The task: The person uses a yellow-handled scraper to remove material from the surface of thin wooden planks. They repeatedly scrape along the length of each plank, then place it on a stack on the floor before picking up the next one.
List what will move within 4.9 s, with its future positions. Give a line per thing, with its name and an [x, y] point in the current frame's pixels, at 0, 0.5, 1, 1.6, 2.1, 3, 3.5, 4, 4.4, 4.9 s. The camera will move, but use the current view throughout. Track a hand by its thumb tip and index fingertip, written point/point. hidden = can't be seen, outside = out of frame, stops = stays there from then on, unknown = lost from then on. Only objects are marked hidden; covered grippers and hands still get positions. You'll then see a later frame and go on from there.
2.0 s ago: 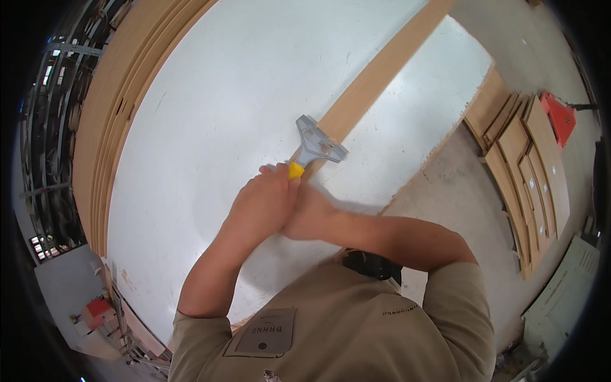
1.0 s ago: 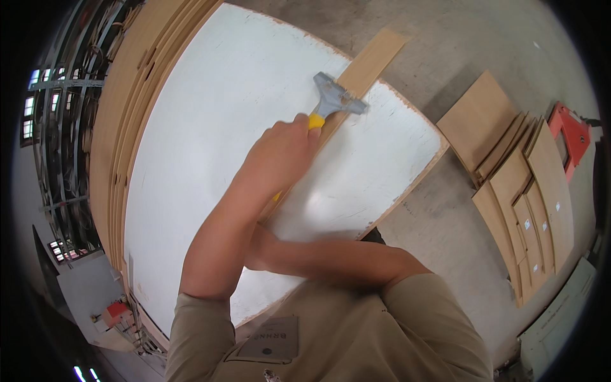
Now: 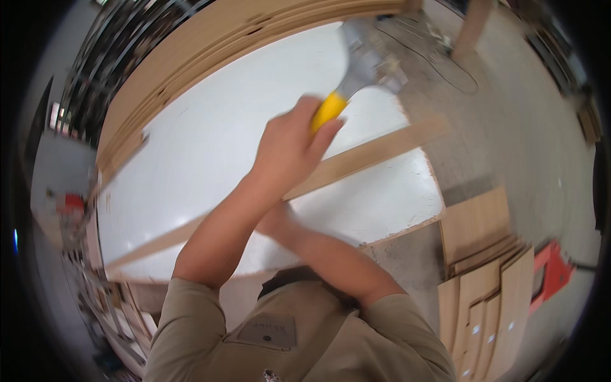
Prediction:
yellow-handled scraper: [334, 103] [201, 329] [205, 333] [284, 358] outside outside outside outside outside outside
thin wooden plank: [304, 183] [224, 232] [246, 300] outside outside [470, 363] [478, 342] [478, 342] [479, 341] [482, 353]
left hand: [334, 122]/[321, 108] [206, 333]/[201, 336] [200, 325]/[203, 320] [284, 358]/[288, 347] outside outside outside outside outside outside
right hand: [236, 199]/[241, 178] [274, 233]/[268, 209] [377, 336]/[369, 317] outside/[460, 377] outside [457, 373]/[467, 367] [464, 357]/[473, 351] [465, 354]/[474, 349] [469, 354]/[478, 350] [438, 371]/[440, 366]

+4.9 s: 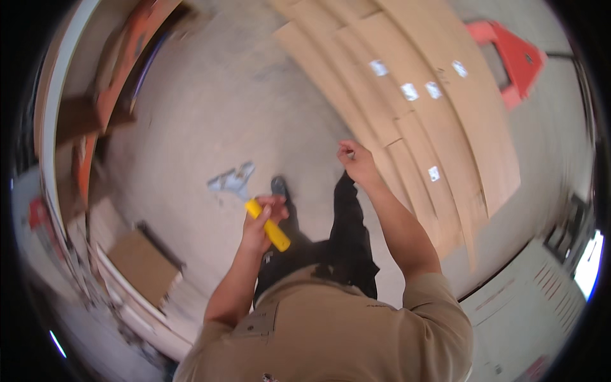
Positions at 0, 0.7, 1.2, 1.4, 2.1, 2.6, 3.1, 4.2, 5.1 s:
yellow-handled scraper: [254, 208] [134, 234] [95, 197] [95, 207] [70, 213] [60, 207] [57, 204] [62, 212] [41, 139]
thin wooden plank: hidden hidden [54, 94] [54, 94] [54, 94] [54, 116] [62, 127] [56, 134] [47, 94]
left hand: [267, 208]/[271, 201] [144, 241]/[146, 234] [96, 197]/[97, 191] [94, 202]/[95, 198] [68, 206]/[69, 204] [58, 200]/[60, 199] [55, 199]/[56, 196] [61, 204]/[62, 203] [42, 131]/[46, 124]
right hand: [338, 152]/[340, 142] [123, 217]/[124, 210] [79, 157]/[81, 155] [78, 153]/[74, 153] [48, 123]/[44, 122] [48, 114]/[46, 114] [53, 116]/[54, 110] [56, 101]/[55, 90] [46, 129]/[48, 120]

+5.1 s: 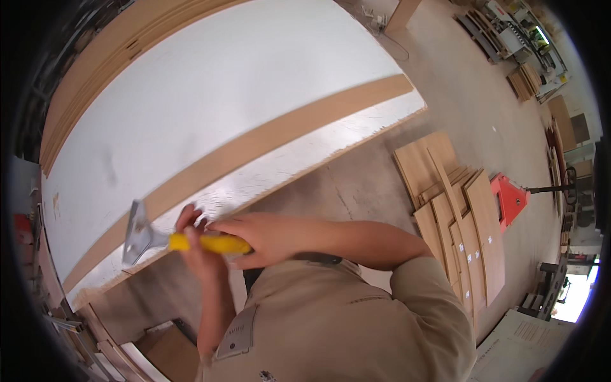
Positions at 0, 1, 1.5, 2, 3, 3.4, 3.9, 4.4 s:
yellow-handled scraper: [181, 243] [430, 84] [421, 80] [418, 77] [377, 89] [363, 92] [286, 121] [211, 154]
thin wooden plank: [229, 158] [309, 118] [307, 121] [306, 120] [307, 122] [277, 136] [231, 155] [192, 175]
left hand: [190, 226]/[192, 210] [340, 100]/[334, 96] [335, 98]/[329, 97] [334, 98]/[330, 97] [391, 118]/[384, 111] [387, 115]/[375, 96] [336, 127]/[319, 115] [303, 138]/[285, 130]
right hand: [235, 244]/[219, 217] [444, 87]/[429, 79] [432, 76]/[419, 75] [429, 73]/[416, 73] [392, 80]/[374, 84] [376, 85]/[355, 89] [304, 106]/[278, 116] [226, 137]/[203, 149]

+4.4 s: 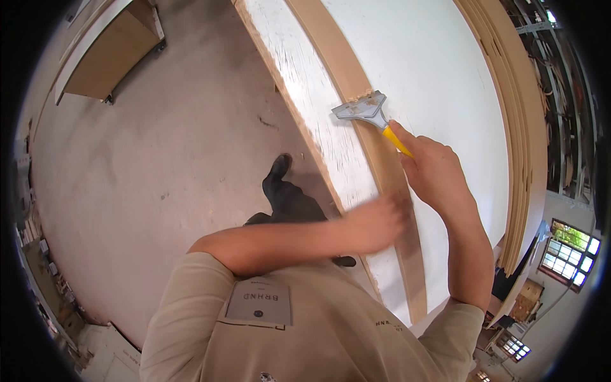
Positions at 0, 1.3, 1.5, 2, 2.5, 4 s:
yellow-handled scraper: [390, 134] outside outside outside outside [164, 21]
thin wooden plank: [358, 95] outside outside outside outside outside
left hand: [389, 238]/[398, 216] outside outside outside outside outside
right hand: [408, 158]/[396, 124] outside outside outside outside [175, 13]/[173, 15]

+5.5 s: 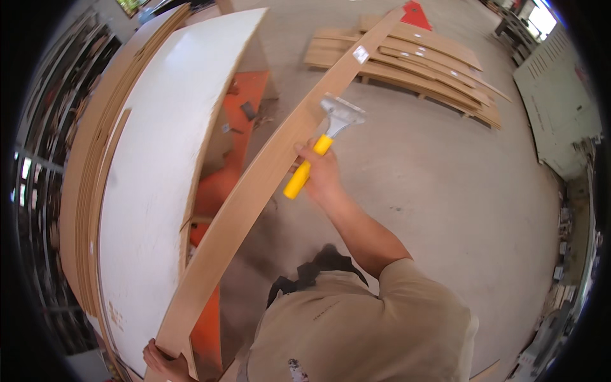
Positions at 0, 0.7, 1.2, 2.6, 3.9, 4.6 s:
yellow-handled scraper: [323, 145] [481, 121] [475, 92] [444, 74] [399, 87] [284, 72]
thin wooden plank: [277, 158] [430, 26] [445, 31] [423, 47] [369, 18] hidden
left hand: [164, 343]/[151, 337] [308, 46]/[320, 33] [404, 55]/[406, 47] [392, 62]/[393, 54] [427, 34]/[430, 31] [248, 161]/[246, 168]
right hand: [297, 147]/[309, 145] [475, 110]/[476, 115] [467, 86]/[470, 90] [438, 72]/[439, 75] [400, 94]/[398, 91] [283, 85]/[277, 82]

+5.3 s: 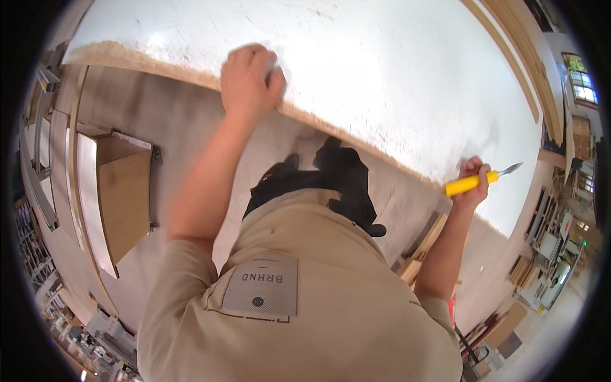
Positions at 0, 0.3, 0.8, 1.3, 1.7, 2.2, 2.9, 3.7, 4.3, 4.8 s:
yellow-handled scraper: [488, 178] [498, 129] outside [477, 98] [489, 160] [479, 159] [468, 65] outside [505, 122] [511, 98]
thin wooden plank: [496, 38] [496, 38] outside outside [327, 34] [323, 45] [221, 10] outside stops
left hand: [274, 71]/[272, 54] [281, 77]/[279, 62] [272, 88]/[272, 71] [306, 44]/[304, 9] [342, 55]/[332, 40] [346, 42]/[342, 15] [220, 14]/outside [176, 4]/outside outside outside
right hand: [483, 168]/[482, 170] [484, 117]/[489, 119] outside [468, 103]/[471, 85] [476, 171]/[474, 161] [470, 160]/[476, 147] [457, 65]/[465, 49] outside [491, 127]/[495, 113] [501, 96]/[504, 95]

